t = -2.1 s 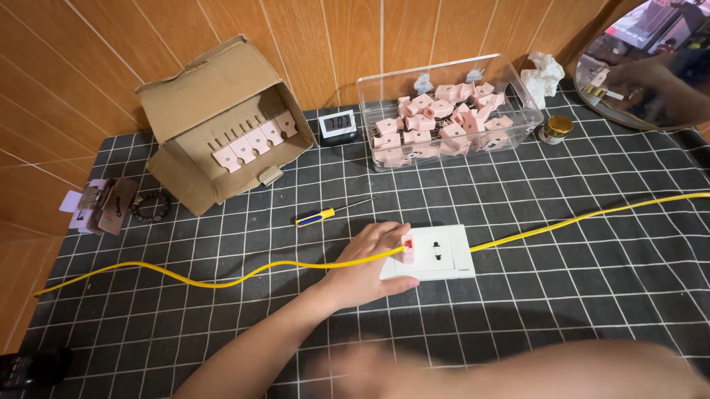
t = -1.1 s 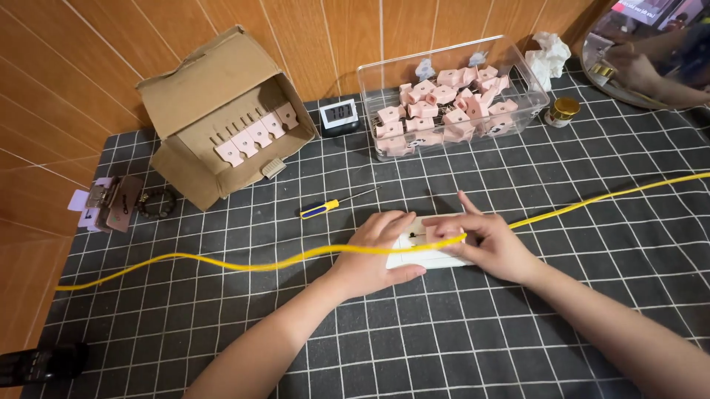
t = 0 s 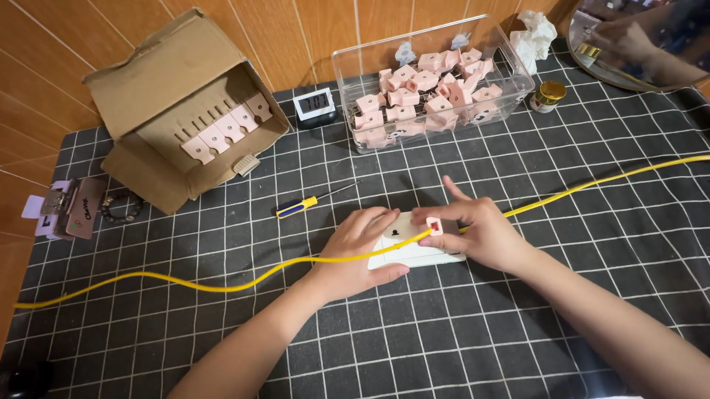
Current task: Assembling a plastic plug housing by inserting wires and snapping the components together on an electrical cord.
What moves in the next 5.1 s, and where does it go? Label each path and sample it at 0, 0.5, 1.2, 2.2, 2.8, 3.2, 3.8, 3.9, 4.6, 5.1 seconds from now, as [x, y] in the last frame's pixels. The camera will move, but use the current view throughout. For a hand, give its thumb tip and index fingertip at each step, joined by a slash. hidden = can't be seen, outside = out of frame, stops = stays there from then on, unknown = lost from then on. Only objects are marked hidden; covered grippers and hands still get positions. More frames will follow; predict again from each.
right hand: [420, 244]/[414, 219] [419, 272]/[412, 206] [419, 277]/[414, 205] [418, 275]/[418, 198] [419, 274]/[413, 210] [421, 273]/[418, 196] [419, 274]/[414, 204] [419, 274]/[411, 210] [421, 273]/[424, 192] [421, 274]/[418, 200]

